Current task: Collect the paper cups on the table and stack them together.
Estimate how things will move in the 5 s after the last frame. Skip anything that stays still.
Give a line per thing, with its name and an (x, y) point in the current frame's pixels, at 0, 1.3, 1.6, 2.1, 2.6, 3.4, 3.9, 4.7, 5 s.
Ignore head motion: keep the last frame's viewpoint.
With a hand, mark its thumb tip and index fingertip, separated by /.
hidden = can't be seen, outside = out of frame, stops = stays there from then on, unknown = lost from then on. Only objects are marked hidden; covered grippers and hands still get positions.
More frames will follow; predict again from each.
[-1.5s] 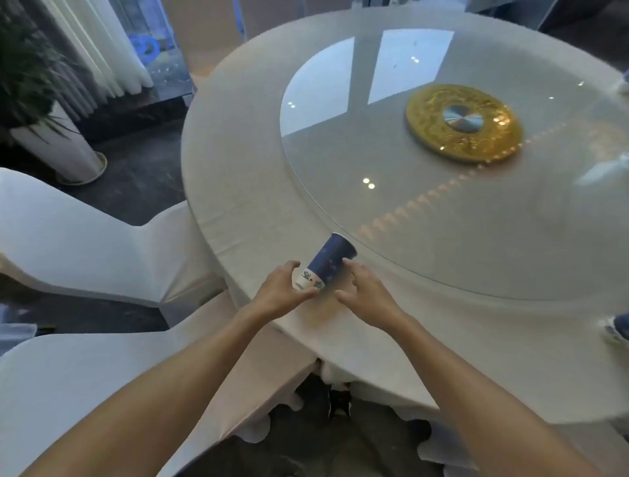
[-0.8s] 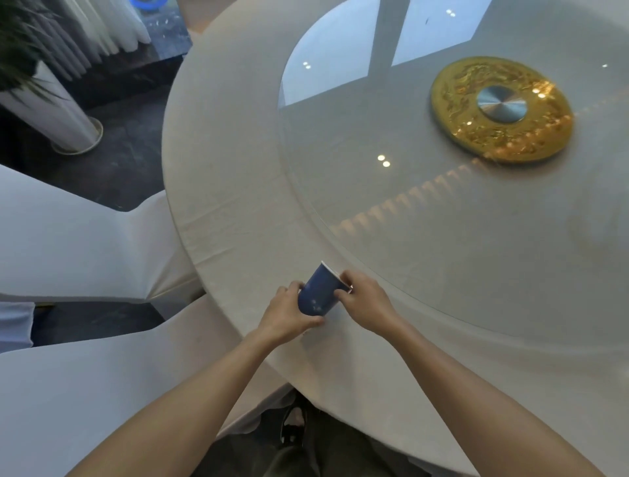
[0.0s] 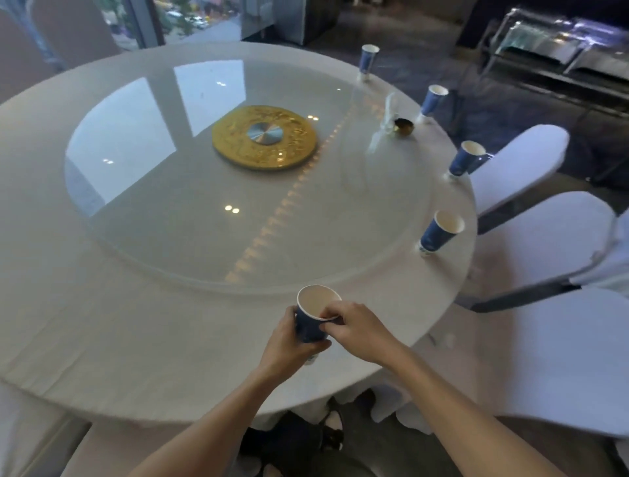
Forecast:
blue paper cup: (316, 317) (447, 301) (455, 315) (509, 349) (526, 362) (442, 368) (514, 329) outside (571, 265)
blue paper cup: (439, 232) (434, 248) (466, 253) (504, 327) (501, 352) (430, 362) (490, 321) (582, 280) (533, 262)
crumpled white tissue: (447, 340) (447, 340) (447, 340) hidden hidden hidden (518, 298) hidden hidden
left hand: (330, 344)/(310, 314) (467, 318)/(437, 301) (474, 339)/(440, 315) (528, 372)/(494, 338) (551, 375)/(510, 350) (461, 374)/(429, 364) (537, 341)/(502, 323) outside/(620, 280) (589, 272)/(561, 262)
right hand: (328, 325)/(321, 325) (453, 246)/(450, 225) (508, 251)/(506, 228) (552, 340)/(530, 308) (530, 337)/(509, 326) (456, 352)/(442, 348) (521, 300)/(524, 299) outside (594, 243)/(571, 235)

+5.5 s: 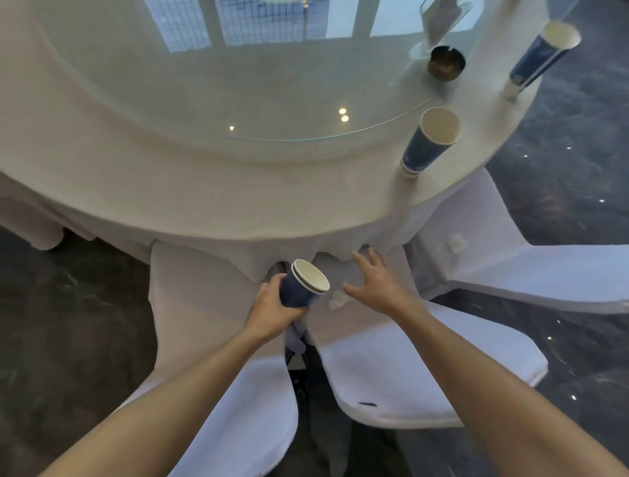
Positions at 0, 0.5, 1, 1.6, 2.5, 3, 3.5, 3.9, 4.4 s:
blue paper cup: (299, 287) (309, 290) (347, 277) (433, 246) (464, 225) (471, 193) (540, 117) (561, 167) (521, 203)
blue paper cup: (310, 277) (315, 280) (356, 268) (443, 231) (463, 205) (458, 165) (532, 84) (561, 156) (519, 195)
blue paper cup: (429, 142) (429, 142) (429, 142) (429, 142) (429, 142) (433, 154) (518, 191) (538, 199) (506, 226)
crumpled white tissue: (338, 300) (338, 300) (390, 252) (477, 226) (487, 211) hidden hidden hidden hidden
left hand: (310, 311)/(291, 278) (321, 304)/(300, 284) (360, 297)/(336, 268) (458, 269)/(427, 229) (490, 237)/(448, 215) (500, 194)/(445, 180) (583, 122)/(508, 110) (563, 195)/(538, 162) (546, 225)/(505, 204)
right hand: (345, 287)/(354, 251) (343, 308)/(333, 286) (389, 258)/(387, 257) (472, 230)/(454, 217) (488, 166)/(497, 112) (446, 156)/(443, 119) (536, 185)/(524, 133) (561, 189)/(559, 135) (558, 178)/(536, 161)

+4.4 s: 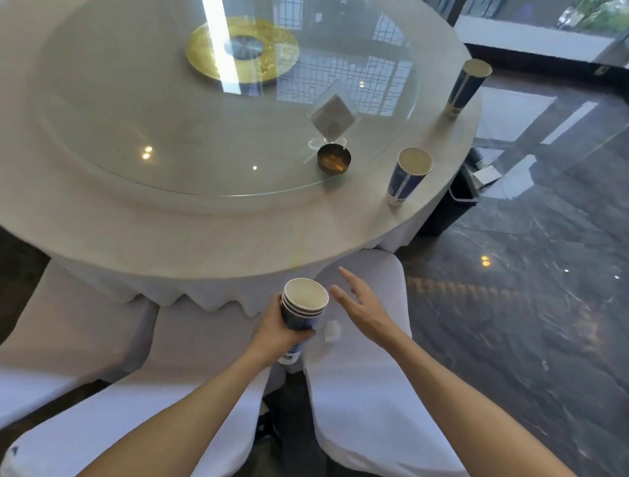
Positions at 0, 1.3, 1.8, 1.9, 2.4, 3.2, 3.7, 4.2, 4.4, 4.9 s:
blue paper cup: (304, 304) (347, 312) (444, 321) (470, 324) (489, 287) (422, 228) (427, 181) (429, 83) (449, 80) (494, 95)
blue paper cup: (306, 295) (352, 305) (450, 312) (474, 315) (492, 278) (417, 218) (420, 172) (423, 73) (444, 70) (492, 87)
blue paper cup: (298, 323) (338, 321) (421, 326) (442, 329) (459, 300) (410, 249) (417, 206) (420, 115) (440, 110) (477, 116)
blue paper cup: (408, 175) (408, 175) (408, 175) (408, 175) (408, 175) (408, 175) (403, 173) (439, 148) (459, 136) (485, 125)
crumpled white tissue: (332, 331) (385, 286) (467, 318) (475, 323) (453, 279) (424, 222) (428, 173) (429, 75) (448, 71) (495, 88)
left hand: (315, 334)/(293, 300) (357, 338)/(339, 303) (462, 350)/(436, 312) (492, 353)/(461, 317) (510, 316)/(476, 286) (445, 241)/(413, 232) (450, 185)/(412, 185) (462, 89)/(410, 93) (473, 94)/(433, 82) (513, 106)/(473, 97)
right hand: (328, 289)/(340, 268) (385, 290)/(387, 285) (476, 320)/(464, 311) (505, 335)/(499, 343) (536, 305)/(524, 320) (443, 192)/(432, 135) (423, 174)/(408, 149) (456, 147)/(442, 126) (471, 131)/(464, 108) (499, 112)/(495, 91)

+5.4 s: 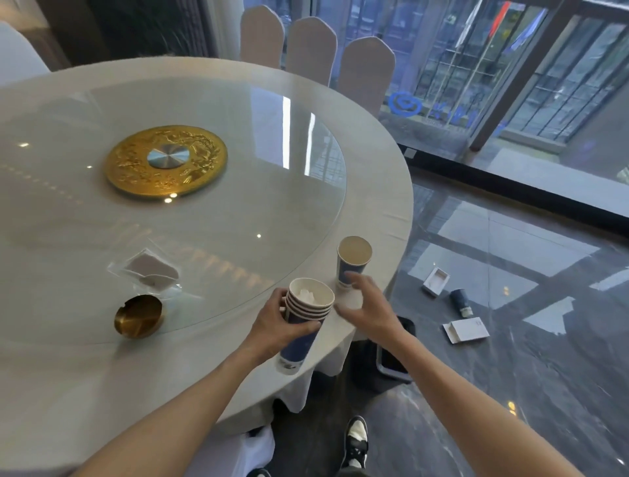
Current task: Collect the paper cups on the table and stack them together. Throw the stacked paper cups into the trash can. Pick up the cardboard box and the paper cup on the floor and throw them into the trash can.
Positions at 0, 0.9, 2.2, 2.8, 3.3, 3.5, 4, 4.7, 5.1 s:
blue paper cup: (309, 304) (328, 243) (457, 283) hidden hidden hidden hidden hidden hidden
blue paper cup: (311, 294) (325, 235) (458, 277) (425, 310) (401, 348) (396, 355) (387, 354) hidden hidden
blue paper cup: (307, 313) (331, 251) (456, 289) hidden hidden hidden hidden hidden hidden
blue paper cup: (299, 338) (336, 271) (450, 299) hidden hidden hidden hidden hidden hidden
blue paper cup: (351, 262) (362, 255) (451, 315) hidden hidden hidden hidden hidden hidden
crumpled white tissue: (307, 296) (324, 238) (455, 280) (425, 312) (399, 347) (394, 354) (386, 353) hidden hidden
left hand: (320, 325)/(297, 291) (350, 250)/(315, 236) (469, 294)/(448, 275) (442, 324)/(422, 305) (398, 354)/(399, 349) (392, 360)/(396, 359) (383, 359)/(384, 355) (471, 299)/(451, 290) (534, 265)/(505, 256)
right hand: (335, 306)/(345, 276) (364, 274)/(373, 236) (446, 299)/(460, 284) (437, 313)/(431, 314) (412, 349)/(407, 348) (406, 355)/(403, 355) (397, 359)/(394, 359) (494, 310)/(485, 307) (549, 274)/(540, 270)

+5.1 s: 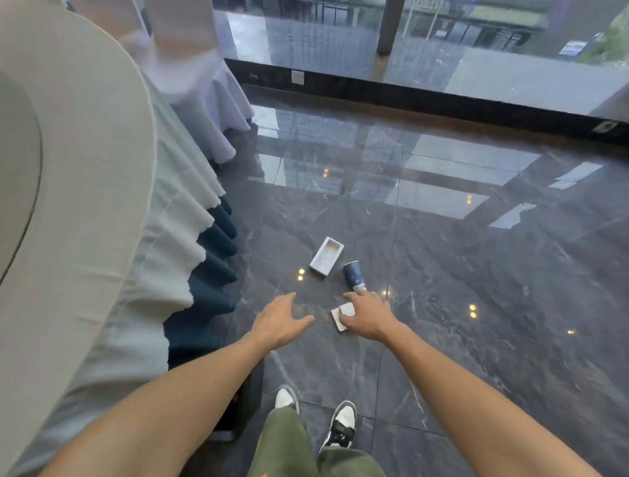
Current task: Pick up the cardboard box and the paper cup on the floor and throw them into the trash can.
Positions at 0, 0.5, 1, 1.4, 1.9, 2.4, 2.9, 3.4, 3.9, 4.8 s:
blue paper cup: (354, 276) (354, 276) (354, 276) (354, 276) (368, 278) (386, 302) (379, 287) (378, 283) (379, 261) (289, 364)
open white cardboard tray: (326, 256) (326, 256) (326, 256) (326, 256) (328, 257) (343, 270) (357, 288) (359, 284) (358, 260) (240, 410)
white cardboard box with flap: (343, 316) (343, 316) (343, 316) (343, 316) (343, 316) (343, 316) (342, 310) (342, 306) (337, 299) (234, 452)
left hand: (315, 312)/(294, 289) (341, 262)/(326, 245) (349, 272)/(337, 258) (336, 269)/(328, 258) (328, 268)/(316, 255) (336, 279)/(330, 273) (344, 295)/(342, 288) (352, 290)/(346, 284) (353, 263)/(345, 272) (245, 377)/(234, 375)
right hand: (344, 315)/(347, 298) (372, 263)/(383, 246) (363, 277)/(379, 265) (353, 282)/(366, 274) (362, 285)/(370, 285) (375, 302)/(381, 310) (374, 286)/(372, 289) (373, 285)/(369, 285) (373, 266)/(367, 267) (278, 387)/(283, 374)

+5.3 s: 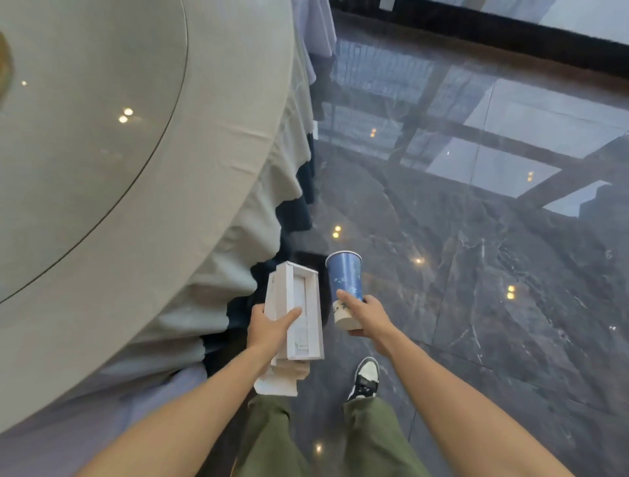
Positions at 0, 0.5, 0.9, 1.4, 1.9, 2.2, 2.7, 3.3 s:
blue paper cup: (345, 287) (298, 287) (290, 265) (290, 265) (290, 265) (290, 265) (290, 265) hidden
open white cardboard tray: (301, 311) (225, 320) (255, 291) (286, 280) (272, 259) stops
white cardboard box with flap: (280, 366) (218, 381) (258, 355) (265, 333) (274, 321) (291, 309) (323, 301) (307, 273)
left hand: (298, 309)/(273, 308) (242, 330)/(227, 330) (275, 306)/(259, 309) (258, 317)/(252, 321) (263, 313)/(261, 315) (279, 306)/(279, 308) (288, 312)/(285, 311) (290, 295)/(284, 287)
right hand: (336, 292)/(344, 301) (305, 298)/(321, 311) (290, 324)/(292, 335) (318, 311)/(320, 322) (308, 302)/(313, 310) (298, 315)/(295, 318) (325, 303)/(335, 302) (306, 291)/(316, 287)

